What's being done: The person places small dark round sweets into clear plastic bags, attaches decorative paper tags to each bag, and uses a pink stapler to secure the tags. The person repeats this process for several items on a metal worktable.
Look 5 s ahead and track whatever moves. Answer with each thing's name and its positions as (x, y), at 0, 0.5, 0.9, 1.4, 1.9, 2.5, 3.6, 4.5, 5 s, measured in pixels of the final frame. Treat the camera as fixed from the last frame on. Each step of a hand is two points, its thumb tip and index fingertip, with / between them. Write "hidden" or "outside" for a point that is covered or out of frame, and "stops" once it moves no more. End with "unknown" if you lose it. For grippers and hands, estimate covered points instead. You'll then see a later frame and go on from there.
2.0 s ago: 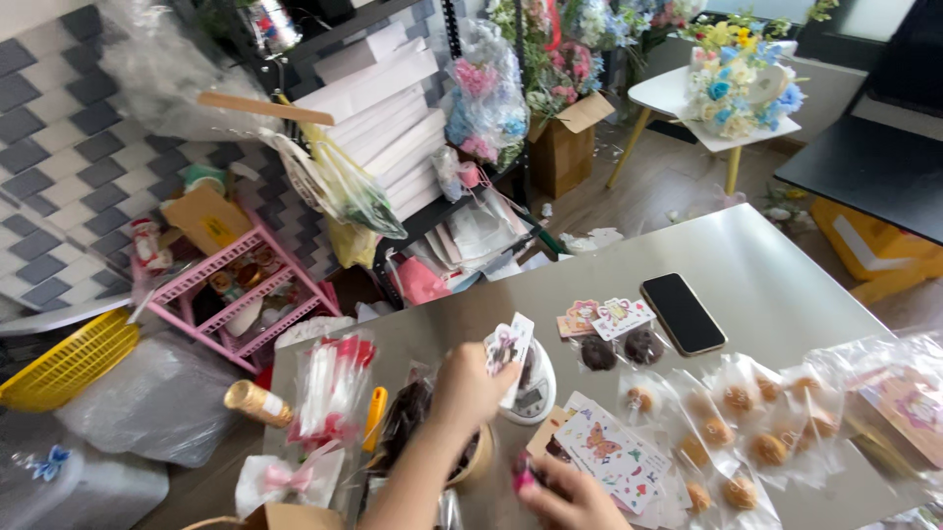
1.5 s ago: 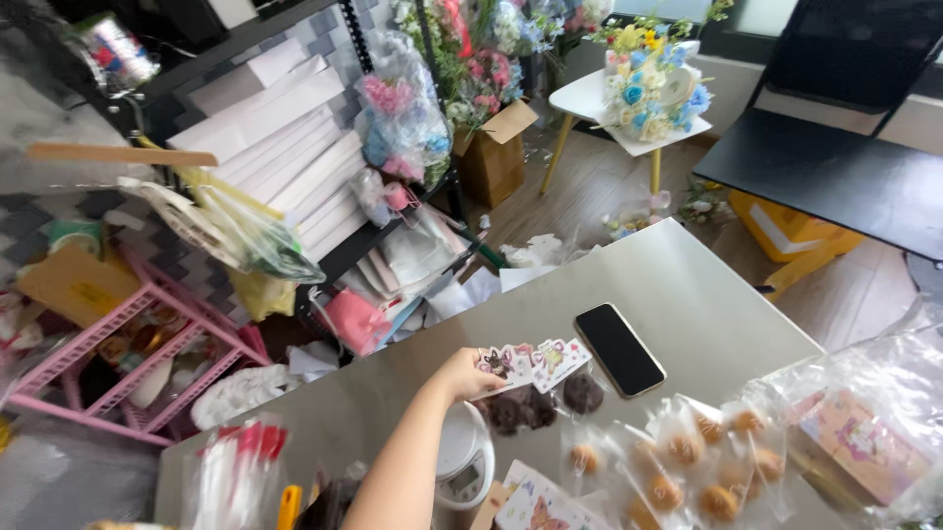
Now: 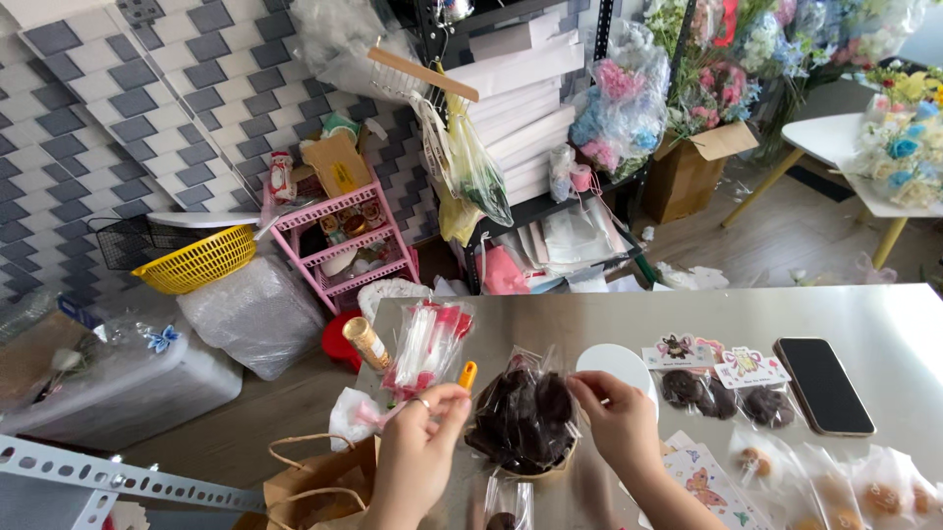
dark round sweet in clear bag: (551, 397) (593, 420) (591, 427) (605, 458) (610, 482) (608, 482) (585, 476) (598, 510) (621, 510)
orange butterfly paper tag: (701, 486) (701, 486) (701, 486) (701, 486) (701, 486) (701, 486) (701, 486) (665, 462) (668, 449)
left hand: (465, 401)/(465, 391) (553, 381)/(567, 378) (556, 379)/(569, 388) (578, 401)/(593, 400) (586, 409)/(597, 418) (608, 429)/(609, 429) (578, 413)/(587, 421) (614, 452)/(612, 453) (626, 447)/(624, 449)
right hand: (570, 384)/(576, 379) (625, 384)/(612, 377) (673, 387)/(648, 377) (654, 418)/(640, 399) (662, 448)/(644, 439) (654, 448)/(641, 445) (664, 500)/(705, 450) (686, 439)/(681, 439) (690, 416)/(661, 397)

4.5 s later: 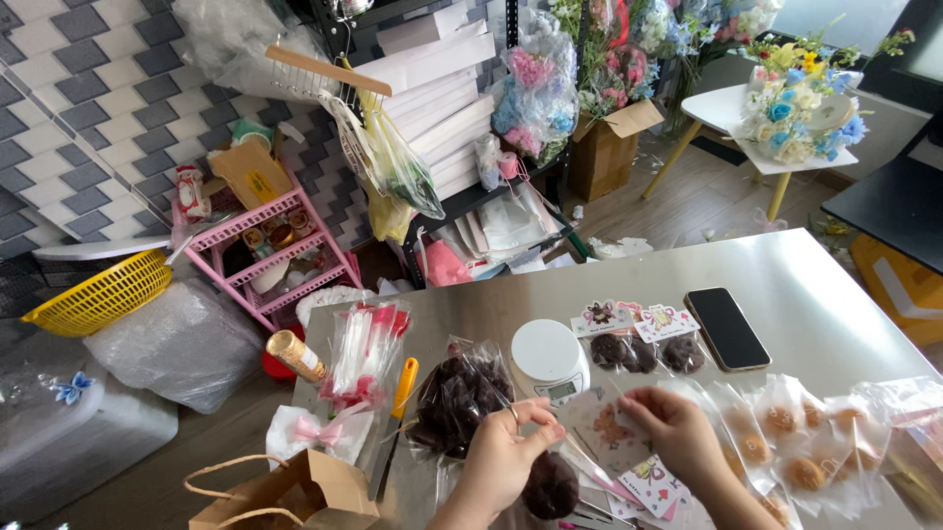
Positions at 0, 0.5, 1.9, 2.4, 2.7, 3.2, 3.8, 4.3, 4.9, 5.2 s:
dark round sweet in clear bag: (550, 484) (568, 480) (546, 462) (545, 457) (545, 461) (548, 468) (544, 467) (577, 474) (567, 483) (563, 497)
orange butterfly paper tag: (607, 428) hidden (605, 368) (608, 392) hidden hidden hidden hidden hidden hidden
left hand: (559, 427)/(558, 428) (567, 419)/(566, 422) (529, 387)/(538, 382) (530, 380)/(534, 384) (533, 386)/(536, 390) (542, 393)/(541, 395) (533, 386)/(534, 394) (563, 407)/(560, 411) (558, 414)/(556, 414) (574, 442)/(570, 441)
right hand: (625, 404)/(622, 405) (622, 381)/(597, 368) (605, 415)/(622, 362) (623, 392)/(584, 388) (626, 401)/(590, 400) (626, 410)/(596, 402) (622, 423)/(596, 422) (613, 426)/(644, 367) (637, 403)/(611, 395) (651, 414)/(625, 410)

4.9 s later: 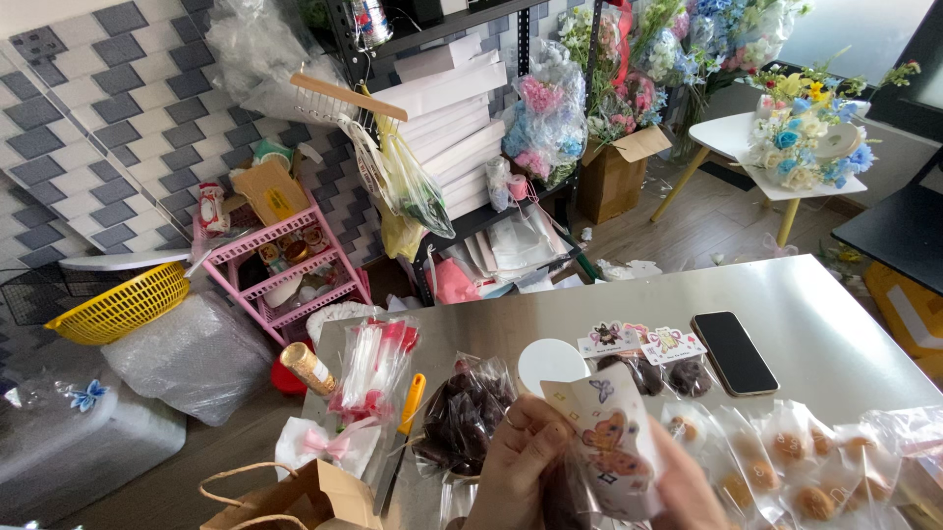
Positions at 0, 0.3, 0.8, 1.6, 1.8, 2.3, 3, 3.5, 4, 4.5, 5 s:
dark round sweet in clear bag: (567, 495) (563, 509) (540, 501) (531, 496) (537, 497) (531, 490) (539, 467) (576, 475) (556, 479) (557, 467) (563, 469)
orange butterfly paper tag: (609, 443) (621, 471) (592, 452) (583, 456) (586, 455) (576, 436) (565, 397) (593, 393) stops
left hand: (560, 426)/(558, 426) (575, 454)/(571, 453) (541, 420)/(538, 422) (532, 424)/(529, 425) (539, 419)/(537, 422) (534, 406)/(532, 408) (523, 386)/(524, 398) (558, 405)/(555, 412) (552, 407)/(549, 392) (554, 438)/(542, 401) (558, 428)/(546, 386)
right hand: (639, 420)/(614, 412) (651, 430)/(626, 425) (623, 448)/(601, 426) (627, 477)/(618, 462) (630, 475)/(600, 445) (616, 478)/(602, 463) (614, 446)/(632, 394) (609, 440)/(602, 426) (596, 437)/(584, 438) (601, 433)/(612, 456) (605, 427)/(615, 450)

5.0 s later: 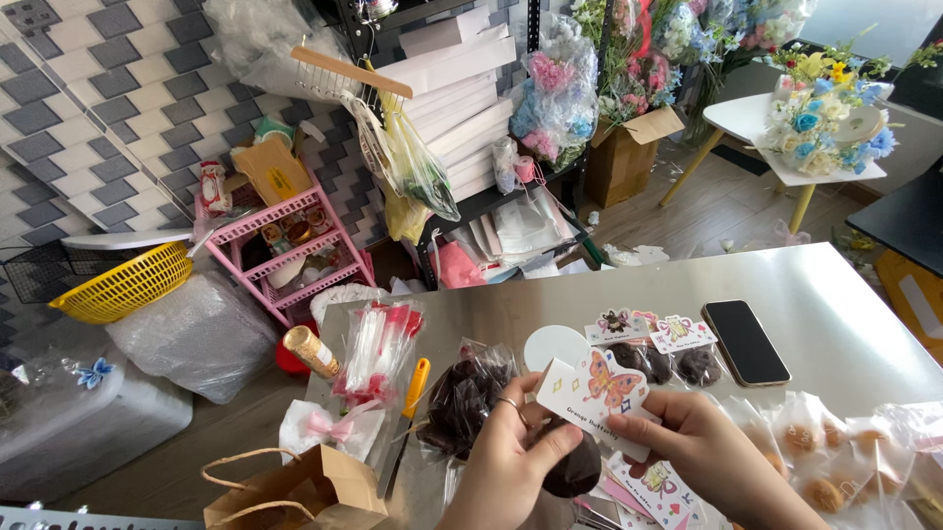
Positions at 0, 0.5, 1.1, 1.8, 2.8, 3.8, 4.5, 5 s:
pink stapler: (597, 517) (597, 517) (597, 517) (597, 517) (597, 517) (631, 474) (619, 460) (650, 400)
dark round sweet in clear bag: (572, 465) (566, 456) (570, 461) (585, 463) (563, 448) (547, 489) (546, 490) (587, 454)
orange butterfly paper tag: (600, 395) (589, 388) (581, 388) (594, 390) (564, 380) (569, 430) (563, 425) (563, 418)
left hand: (568, 425)/(555, 380) (541, 397)/(545, 386) (542, 394)/(560, 389) (566, 403)/(575, 387) (565, 403)/(574, 391) (561, 446)/(566, 445) (556, 445)/(562, 443) (553, 448)/(547, 436)
right hand: (615, 423)/(625, 446) (604, 413)/(603, 420) (600, 407)/(605, 422) (616, 412)/(613, 417) (623, 414)/(612, 429) (614, 499)/(601, 449) (615, 478)/(608, 451) (608, 430)/(618, 429)

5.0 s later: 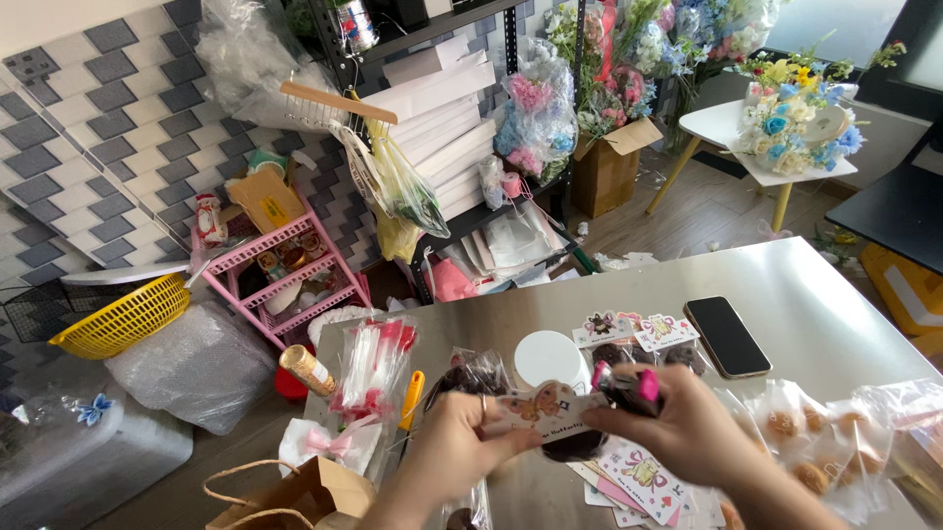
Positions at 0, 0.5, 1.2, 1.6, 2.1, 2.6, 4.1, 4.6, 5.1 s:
pink stapler: (626, 389) (683, 342) (573, 445) (571, 446) hidden hidden (576, 509) stops
dark round sweet in clear bag: (570, 443) (590, 381) (571, 351) (573, 359) (578, 358) (580, 355) (610, 351) stops
orange butterfly paper tag: (547, 411) (530, 381) (538, 380) (541, 380) (589, 314) (579, 314) (606, 319) stops
paper tag with yellow and pink cartoon: (644, 477) (644, 477) (644, 477) (644, 477) (644, 477) (644, 477) (545, 407) (546, 400) (570, 409)
left hand: (538, 440)/(533, 430) (547, 411)/(547, 398) (556, 399)/(556, 397) (555, 394)/(557, 397) (580, 314)/(584, 314) (555, 305)/(557, 310) (537, 419)/(546, 419) (536, 419)/(532, 397) (547, 424)/(550, 405)
right hand: (588, 419)/(599, 418) (674, 344)/(636, 340) (564, 438)/(555, 418) (569, 441)/(556, 436) (572, 496)/(570, 472) (600, 473)/(600, 437) (578, 433)/(598, 375) (563, 439)/(582, 373) (607, 401)/(600, 403)

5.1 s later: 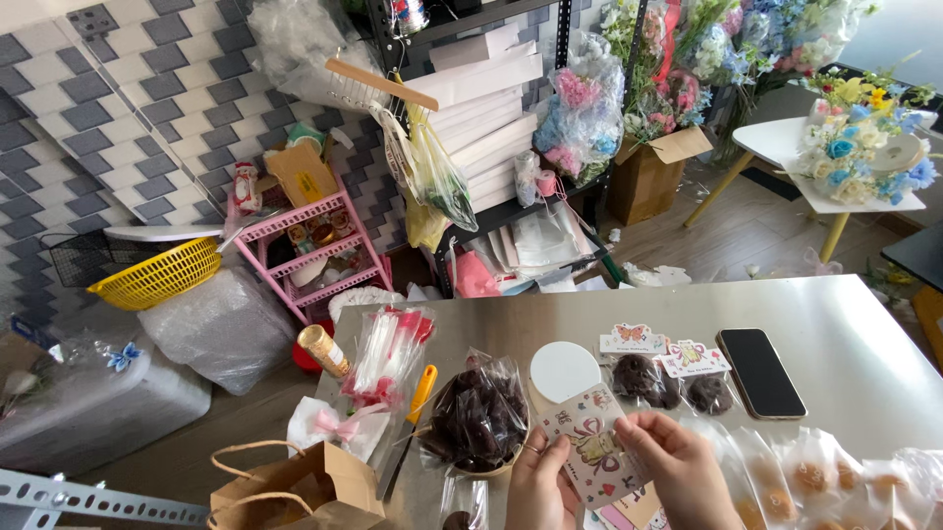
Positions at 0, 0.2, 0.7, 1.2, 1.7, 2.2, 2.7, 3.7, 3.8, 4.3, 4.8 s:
paper tag with yellow and pink cartoon: (592, 443) (602, 447) (614, 453) (609, 429) (581, 411) (535, 385) (569, 380) (583, 387) (600, 379) (591, 409) (578, 425)
dark round sweet in clear bag: hidden hidden hidden hidden (483, 406) (509, 439) (538, 451) (553, 472) (551, 476) (545, 496) (541, 490)
left hand: (559, 439)/(564, 419) (569, 440)/(577, 417) (596, 440)/(593, 440) (460, 409)/(464, 390) (476, 412)/(474, 409) (480, 394)/(481, 399) (500, 396)/(508, 394) (525, 406)/(531, 408) (541, 414)/(536, 412) (550, 432)/(530, 415) (529, 420)/(532, 417)
right hand: (626, 425)/(618, 426) (626, 425)/(613, 427) (639, 434)/(614, 450) (637, 446)/(644, 396) (576, 441)/(577, 422) (540, 440)/(539, 404) (577, 412)/(570, 404) (609, 427)/(597, 417) (626, 415)/(607, 408) (597, 444)/(597, 419) (580, 458)/(590, 435)

